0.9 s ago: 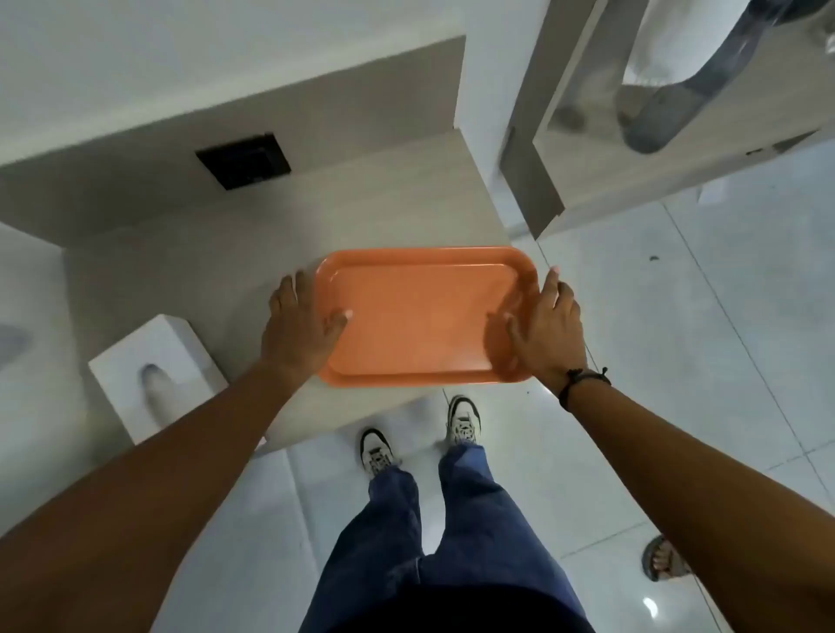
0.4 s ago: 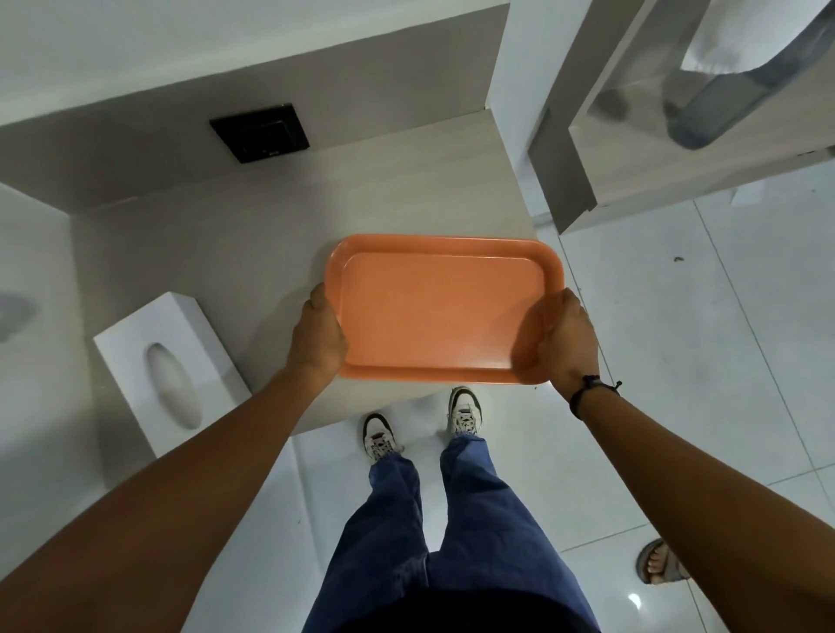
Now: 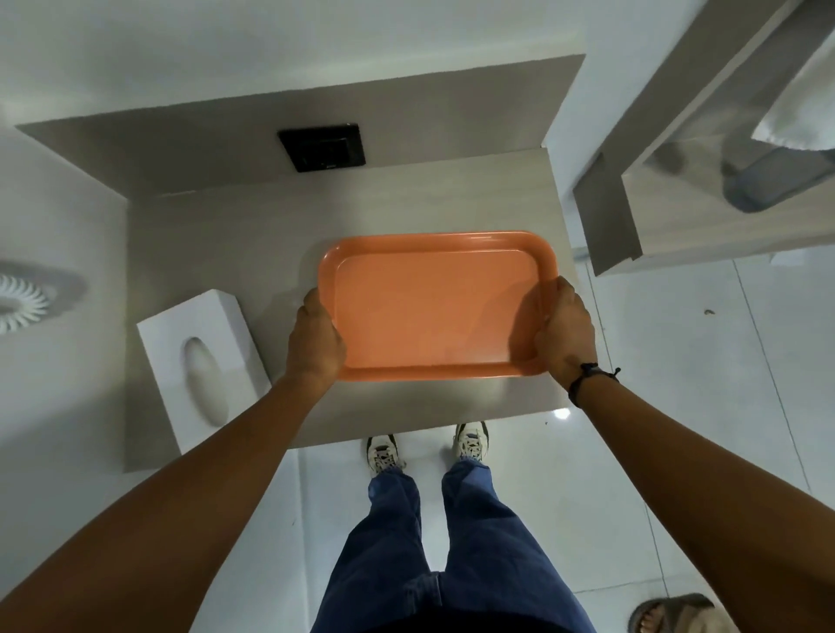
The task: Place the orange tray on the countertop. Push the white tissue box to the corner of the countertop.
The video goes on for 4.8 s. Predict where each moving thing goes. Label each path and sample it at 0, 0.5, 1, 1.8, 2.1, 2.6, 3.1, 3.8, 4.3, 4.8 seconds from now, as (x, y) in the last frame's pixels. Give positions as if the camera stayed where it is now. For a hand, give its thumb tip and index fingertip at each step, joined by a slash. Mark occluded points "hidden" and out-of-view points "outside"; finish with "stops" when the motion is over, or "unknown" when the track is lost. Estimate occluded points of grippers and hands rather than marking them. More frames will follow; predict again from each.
orange plastic tray: (437, 305) (387, 256) (385, 251) (383, 231) stops
white tissue box: (205, 380) (205, 380) (205, 380) (205, 380) (205, 380) (205, 380) (206, 379) (175, 315) (163, 284) (153, 284)
left hand: (333, 326)/(316, 293) (284, 286)/(269, 255) (319, 294)/(282, 267) (361, 341)/(311, 298) (361, 336)/(310, 293) (325, 340)/(265, 303) (265, 389)/(163, 394) (223, 336)/(134, 312) (208, 309)/(118, 280) (209, 354)/(155, 343)
right hand: (543, 306)/(552, 290) (495, 252)/(497, 225) (465, 273)/(482, 231) (442, 333)/(455, 287) (437, 326)/(453, 280) (396, 346)/(402, 299) (295, 378)/(294, 330) (297, 376)/(292, 328) (286, 369)/(287, 325) (188, 292)/(204, 282)

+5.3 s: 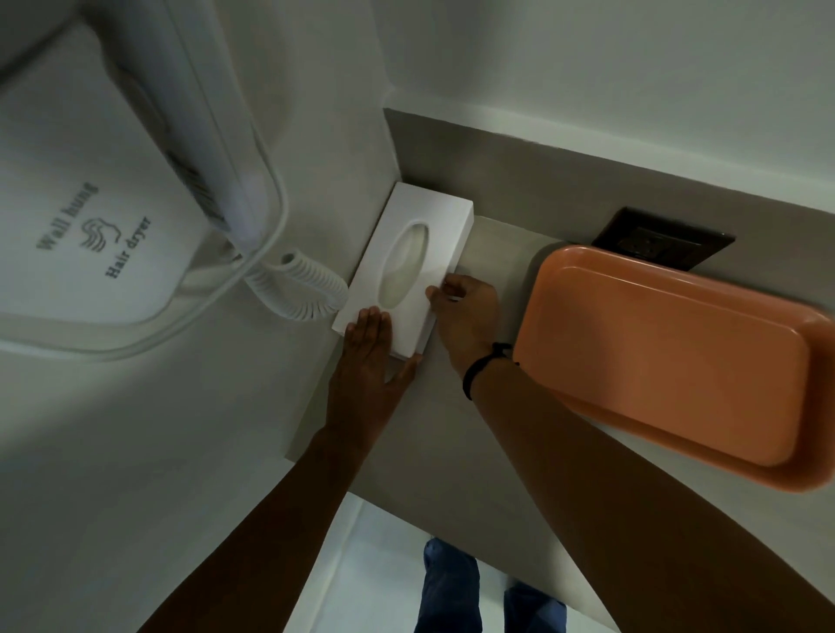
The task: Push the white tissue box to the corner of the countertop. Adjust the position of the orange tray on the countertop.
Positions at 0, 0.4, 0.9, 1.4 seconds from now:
left hand: (411, 360)/(372, 317) (420, 353)/(376, 310) (542, 318)/(523, 314) (541, 313)/(530, 311)
right hand: (432, 291)/(437, 289) (440, 285)/(442, 297) outside outside/(828, 405)

